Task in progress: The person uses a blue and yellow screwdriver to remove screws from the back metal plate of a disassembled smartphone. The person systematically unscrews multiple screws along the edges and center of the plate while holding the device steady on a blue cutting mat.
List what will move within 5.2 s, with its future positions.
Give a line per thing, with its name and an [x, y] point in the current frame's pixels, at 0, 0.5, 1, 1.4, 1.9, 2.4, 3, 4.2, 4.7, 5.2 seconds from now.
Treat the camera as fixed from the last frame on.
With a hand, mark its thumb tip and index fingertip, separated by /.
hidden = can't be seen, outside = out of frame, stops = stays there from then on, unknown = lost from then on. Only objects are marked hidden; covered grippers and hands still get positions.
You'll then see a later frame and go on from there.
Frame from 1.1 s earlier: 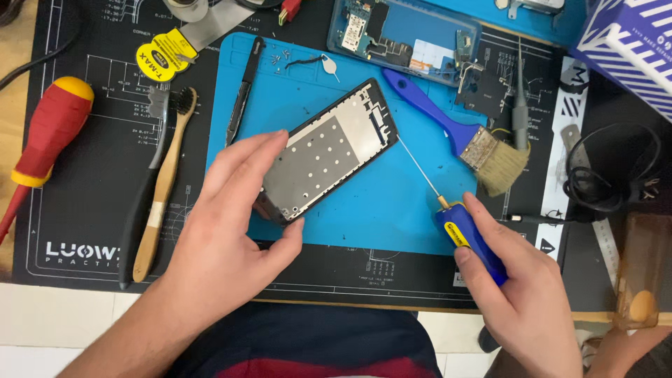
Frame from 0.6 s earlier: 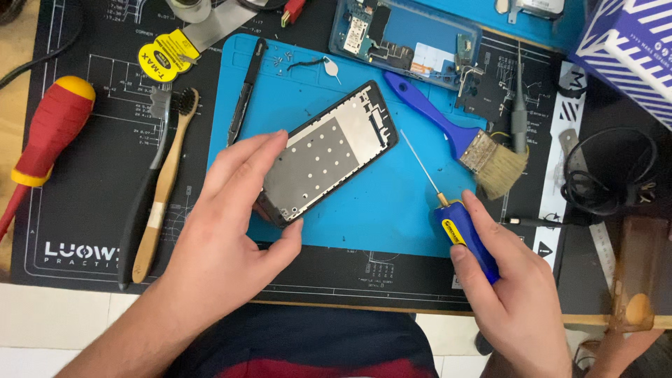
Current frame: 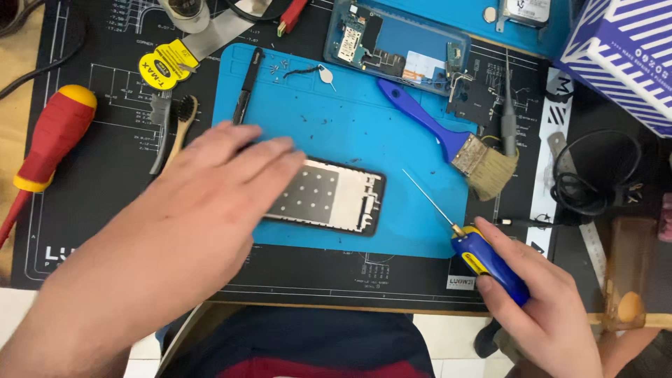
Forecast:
black phone frame with metal plate: [310, 193] [339, 172] stops
blue and yellow screwdriver: [480, 255] [482, 275] [476, 295] [477, 297] [474, 306] [476, 306] [475, 307] [479, 308] stops
left hand: [229, 210]/[299, 162] [365, 261]/[401, 171] [364, 247]/[390, 171] stops
right hand: [482, 281]/[480, 225] [486, 299]/[477, 245] [481, 316]/[461, 258] [484, 321]/[465, 261] [486, 329]/[462, 267] [486, 330]/[466, 265] [486, 330]/[463, 268] [490, 336]/[469, 268] [496, 334]/[474, 265] [496, 334]/[472, 267]

